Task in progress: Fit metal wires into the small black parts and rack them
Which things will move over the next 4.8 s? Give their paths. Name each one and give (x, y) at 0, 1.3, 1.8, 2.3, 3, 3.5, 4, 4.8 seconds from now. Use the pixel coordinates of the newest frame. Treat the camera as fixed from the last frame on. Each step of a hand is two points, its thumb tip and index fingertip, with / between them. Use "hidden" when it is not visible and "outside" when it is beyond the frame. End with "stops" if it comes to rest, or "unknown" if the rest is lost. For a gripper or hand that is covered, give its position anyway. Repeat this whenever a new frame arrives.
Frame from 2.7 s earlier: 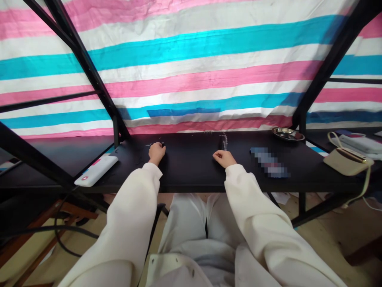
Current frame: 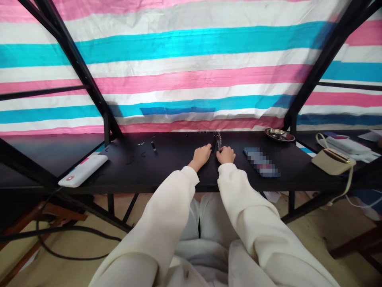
small black clip with metal tip: (214, 145) (203, 148) (206, 149) (206, 149) (204, 150) (201, 150) (204, 150) (167, 143)
left hand: (212, 151)/(212, 147) (201, 148)/(200, 148) (202, 150)/(204, 145) (204, 152)/(205, 145) (201, 148)/(199, 151) (203, 149)/(201, 156) (206, 149)/(204, 151) (170, 147)/(167, 146)
right hand: (219, 151)/(220, 150) (209, 157)/(211, 157) (211, 157)/(212, 156) (209, 154)/(211, 155) (207, 151)/(208, 153) (210, 147)/(211, 155) unknown

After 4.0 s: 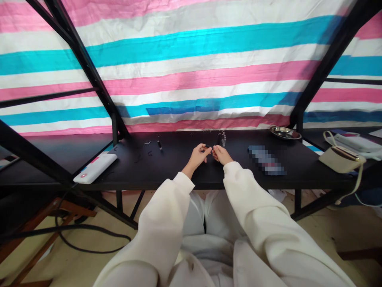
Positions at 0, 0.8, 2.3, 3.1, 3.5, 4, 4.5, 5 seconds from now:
small black clip with metal tip: (209, 148) (173, 142) (163, 143) stops
small black clip with metal tip: hidden hidden hidden hidden (218, 142) (202, 146) stops
left hand: (211, 148)/(209, 149) (175, 146)/(173, 145) (171, 150)/(168, 152) (218, 151)/(219, 140) (217, 146)/(215, 144) (201, 147)/(200, 146) (199, 148)/(197, 148) (199, 150)/(198, 148)

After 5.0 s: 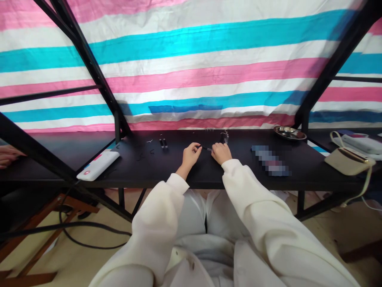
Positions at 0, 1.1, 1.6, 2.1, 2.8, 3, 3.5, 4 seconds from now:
small black clip with metal tip: (205, 148) (204, 150) (180, 143) (171, 143) stops
left hand: (202, 148)/(201, 147) (207, 153)/(204, 154) (184, 147)/(181, 149) (174, 147)/(171, 149) (172, 147)/(169, 149) (176, 148)/(173, 151) (197, 156)/(193, 157) (197, 155)/(194, 157)
right hand: (213, 150)/(213, 150) (207, 155)/(207, 154) (208, 156)/(206, 157) (208, 156)/(206, 156) (213, 153)/(211, 154) (222, 150)/(222, 150) (225, 146)/(228, 145) (225, 144)/(228, 143)

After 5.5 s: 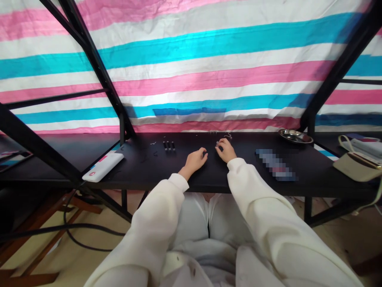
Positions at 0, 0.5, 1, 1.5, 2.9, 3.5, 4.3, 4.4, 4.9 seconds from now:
small black clip with metal tip: (218, 145) (209, 148) (208, 149) (207, 150) (207, 150) (210, 151) (208, 149) (208, 149) (206, 153)
left hand: (206, 155)/(206, 152) (208, 153)/(209, 150) (201, 146)/(203, 147) (200, 146)/(203, 146) (202, 148)/(204, 151) (207, 153)/(209, 152) (210, 152)/(208, 153) (211, 152)/(208, 154) (206, 156)/(204, 156)
right hand: (216, 147)/(216, 147) (210, 151)/(210, 152) (212, 154)/(209, 153) (212, 154)/(209, 153) (214, 153)/(211, 150) (213, 155)/(211, 148) (211, 154)/(209, 151) (211, 154)/(209, 151) (211, 158)/(205, 154)

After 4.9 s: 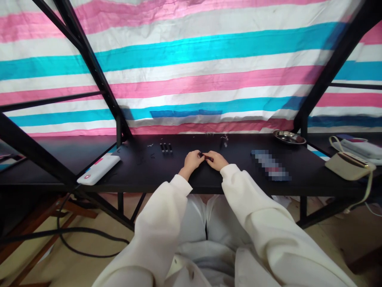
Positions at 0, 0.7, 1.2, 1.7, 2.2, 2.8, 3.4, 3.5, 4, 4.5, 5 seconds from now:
small black clip with metal tip: (203, 155) (178, 149) (175, 147) stops
small black clip with metal tip: hidden hidden hidden hidden hidden hidden (221, 142) (220, 143) (219, 142) (205, 148) (201, 151)
left hand: (204, 157)/(202, 158) (181, 153)/(178, 154) (178, 150)/(175, 152) (178, 151)/(175, 152) (190, 153)/(188, 157) (196, 156)/(194, 160) (195, 156)/(194, 160) (195, 156)/(194, 160) (199, 156)/(198, 161) (204, 154)/(205, 148) (199, 150)/(199, 149)
right hand: (208, 160)/(202, 156) (209, 159)/(205, 159) (209, 159)/(205, 159) (209, 159)/(206, 159) (221, 154)/(221, 153) (224, 147)/(227, 147) (220, 145)/(219, 145) (220, 146)/(219, 146) (219, 145)/(218, 145) (205, 149)/(204, 150) (207, 152)/(205, 153)

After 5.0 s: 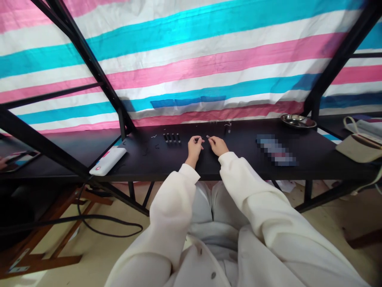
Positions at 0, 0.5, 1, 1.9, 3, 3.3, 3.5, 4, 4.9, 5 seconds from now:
small black clip with metal tip: (204, 140) (207, 139) (208, 141) (205, 140) (206, 140) (201, 143) (202, 142) (203, 139) (183, 138) (183, 137)
left hand: (201, 138)/(201, 138) (204, 137)/(206, 138) (206, 140)/(207, 142) (205, 139)/(204, 140) (203, 137)/(201, 141) (200, 137)/(199, 140) (200, 136)/(199, 139) (206, 139)/(204, 142) (186, 141)/(185, 142) (186, 142)/(185, 142)
right hand: (210, 140)/(208, 141) (211, 141)/(208, 141) (212, 142)/(209, 139) (207, 143)/(206, 140) (211, 136)/(209, 138) (205, 141)/(206, 142) (204, 144)/(205, 142) (206, 142)/(206, 142) (206, 146)/(204, 147) (206, 146)/(204, 147)

